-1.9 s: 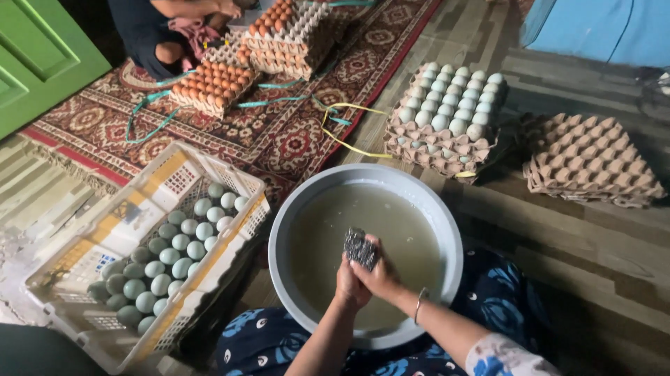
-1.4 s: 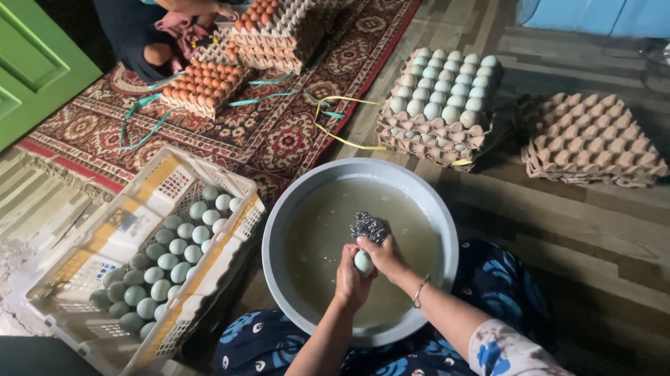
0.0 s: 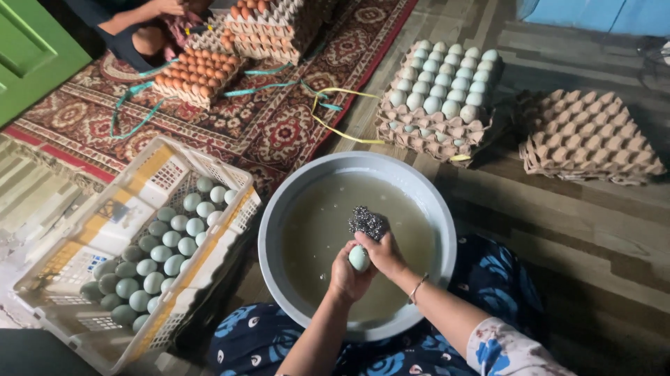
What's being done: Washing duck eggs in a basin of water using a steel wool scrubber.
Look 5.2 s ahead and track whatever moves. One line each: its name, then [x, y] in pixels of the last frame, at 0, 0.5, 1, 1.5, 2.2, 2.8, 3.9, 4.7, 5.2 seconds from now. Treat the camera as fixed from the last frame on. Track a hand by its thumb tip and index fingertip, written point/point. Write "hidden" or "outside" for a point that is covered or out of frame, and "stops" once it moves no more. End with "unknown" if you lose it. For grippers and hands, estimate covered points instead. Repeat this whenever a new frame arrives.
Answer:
steel wool scrubber: [367, 223] [350, 240] [350, 239] [359, 225] [357, 228] [349, 238] [350, 239] [369, 243] [367, 223]
pale blue-green duck egg: [359, 258] [357, 256] [354, 254] [352, 252] [352, 254] hidden hidden [343, 254] hidden
left hand: [354, 243]/[362, 246] [344, 236]/[354, 234] [348, 240]/[360, 239] [347, 237]/[365, 238] [351, 237]/[363, 241] [346, 238]/[362, 240] [346, 239]/[363, 238] [352, 246]/[338, 250] [346, 243]/[341, 242]
right hand: [355, 227]/[360, 226] [340, 256]/[355, 225] [340, 253]/[355, 224] [348, 235]/[365, 215] [348, 237]/[359, 225] [340, 252]/[357, 222] [340, 254]/[354, 223] [380, 256]/[371, 232] [366, 239]/[377, 211]

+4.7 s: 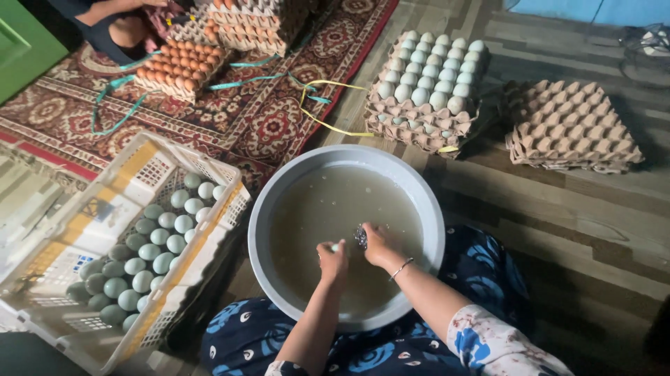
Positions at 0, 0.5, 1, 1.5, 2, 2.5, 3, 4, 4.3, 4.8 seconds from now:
steel wool scrubber: [361, 237] [359, 218] [358, 239] [356, 219] [347, 226] [352, 219] [356, 216] [352, 222] [352, 223] [365, 230]
pale blue-green duck egg: [335, 249] hidden hidden hidden hidden [347, 247] [351, 246] [350, 249] [352, 250] [342, 237]
left hand: [344, 240]/[330, 244] [338, 237]/[333, 236] [338, 234]/[338, 235] [330, 227]/[338, 237] [336, 232]/[350, 229] [334, 234]/[347, 234] [341, 232]/[350, 234] [338, 236]/[347, 229] [338, 236]/[350, 234] [332, 228]/[347, 223]
right hand: [372, 249]/[363, 226] [357, 233]/[368, 205] [373, 253]/[355, 228] [349, 228]/[364, 207] [339, 241]/[350, 216] [336, 226]/[346, 215] [344, 225]/[351, 216] [341, 233]/[349, 216] [341, 232]/[351, 214] [362, 239]/[368, 213]

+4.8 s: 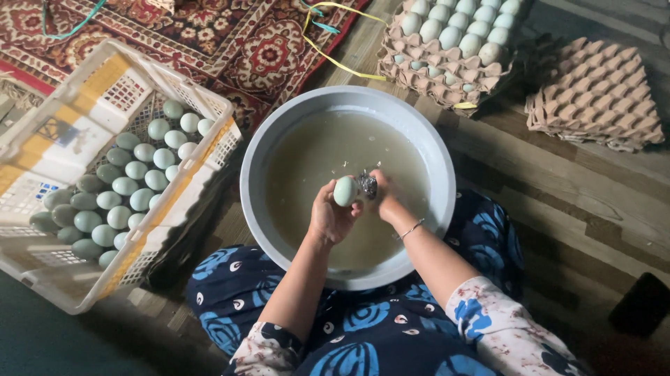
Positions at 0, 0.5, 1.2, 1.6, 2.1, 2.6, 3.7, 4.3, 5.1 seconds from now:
steel wool scrubber: [366, 185] [344, 186] [344, 181] [349, 178] [360, 167] [344, 180] [351, 177] [339, 189] [342, 184]
pale blue-green duck egg: [344, 191] hidden hidden hidden [351, 203] hidden [342, 204] hidden hidden
left hand: [336, 180]/[352, 177] [337, 181]/[348, 183] [335, 180]/[353, 182] [332, 183]/[355, 180] [343, 186]/[350, 192] [334, 181]/[340, 188] [327, 178]/[343, 187] [325, 174]/[343, 186] [323, 176]/[347, 182]
right hand: [363, 195]/[372, 168] [333, 202]/[352, 173] [333, 197]/[354, 166] [335, 192]/[356, 165] [346, 173]/[359, 164] [333, 195]/[353, 167] [339, 190]/[356, 167] [330, 207]/[348, 173] [330, 202]/[351, 170]

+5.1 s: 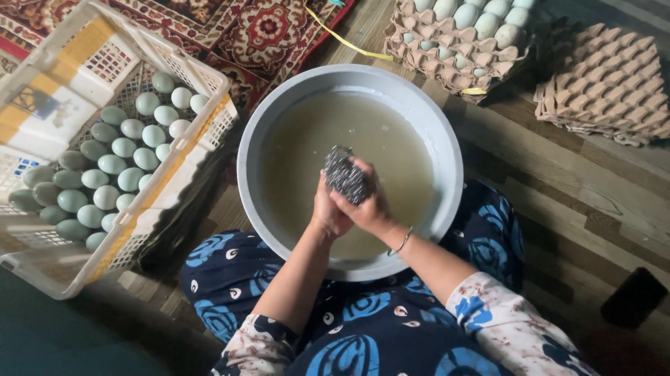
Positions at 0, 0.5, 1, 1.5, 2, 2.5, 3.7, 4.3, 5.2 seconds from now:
steel wool scrubber: [347, 174] [367, 157] [353, 171] [358, 164] [365, 160] [345, 174] [370, 155] [373, 158] [363, 165]
left hand: [325, 164]/[351, 171] [325, 170]/[350, 182] [319, 167]/[351, 175] [324, 167]/[349, 175] [324, 170]/[350, 178] [316, 165]/[346, 166] [345, 170]/[345, 173] [341, 165]/[340, 179] [342, 174]/[351, 183]
right hand: [334, 193]/[357, 160] [352, 165]/[354, 166] [336, 188]/[354, 164] [339, 171]/[346, 164] [339, 170]/[345, 162] [334, 191]/[354, 157] [359, 172]/[383, 142] [364, 166]/[386, 150] [351, 165]/[359, 164]

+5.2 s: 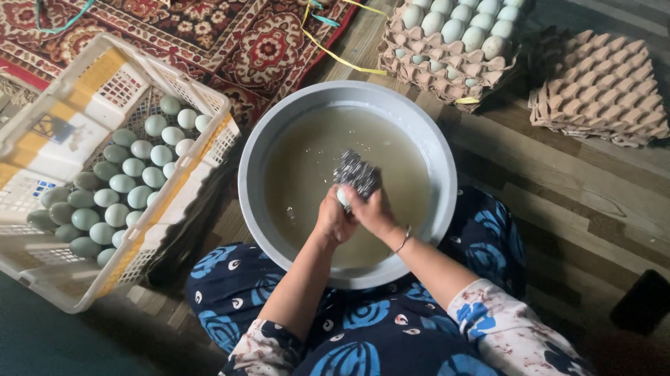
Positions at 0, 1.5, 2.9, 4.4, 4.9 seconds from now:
steel wool scrubber: [357, 174] [359, 170] [376, 158] [368, 189] [372, 167]
left hand: [338, 184]/[348, 192] [341, 185]/[350, 191] [332, 178]/[352, 176] [352, 210]/[342, 194] [329, 175]/[344, 187]
right hand: [345, 174]/[354, 173] [344, 178]/[357, 171] [358, 167]/[379, 156] [366, 204]/[372, 177] [361, 174]/[379, 159]

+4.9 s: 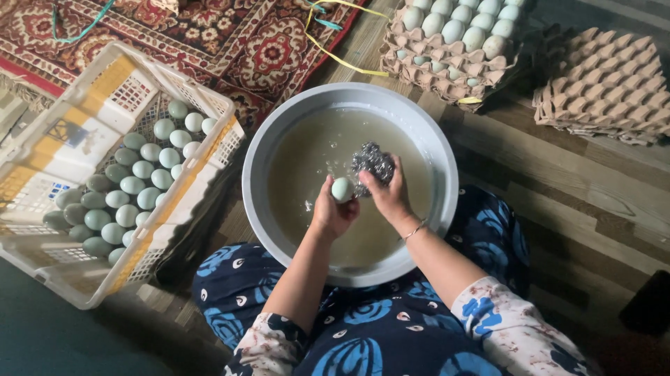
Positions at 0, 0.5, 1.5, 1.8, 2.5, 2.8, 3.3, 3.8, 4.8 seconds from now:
steel wool scrubber: [372, 166] [344, 184] [362, 170] [366, 165] [364, 163] [354, 169] [366, 163] [342, 182] [364, 165]
pale blue-green duck egg: [342, 189] [344, 192] [349, 197] [351, 198] [351, 199] [349, 200] [355, 202] [353, 200] [350, 197]
left hand: [331, 175]/[345, 186] [362, 196]/[358, 195] [342, 181]/[354, 186] [341, 182]/[355, 188] [343, 181]/[354, 185] [344, 181]/[352, 180] [349, 183]/[355, 189] [332, 181]/[341, 186] [340, 181]/[354, 184]
right hand: [361, 172]/[379, 158] [334, 196]/[356, 169] [351, 178]/[370, 162] [357, 172]/[369, 159] [351, 167]/[359, 161] [344, 180]/[359, 160] [347, 169]/[357, 160] [331, 200]/[350, 168] [353, 171]/[370, 159]

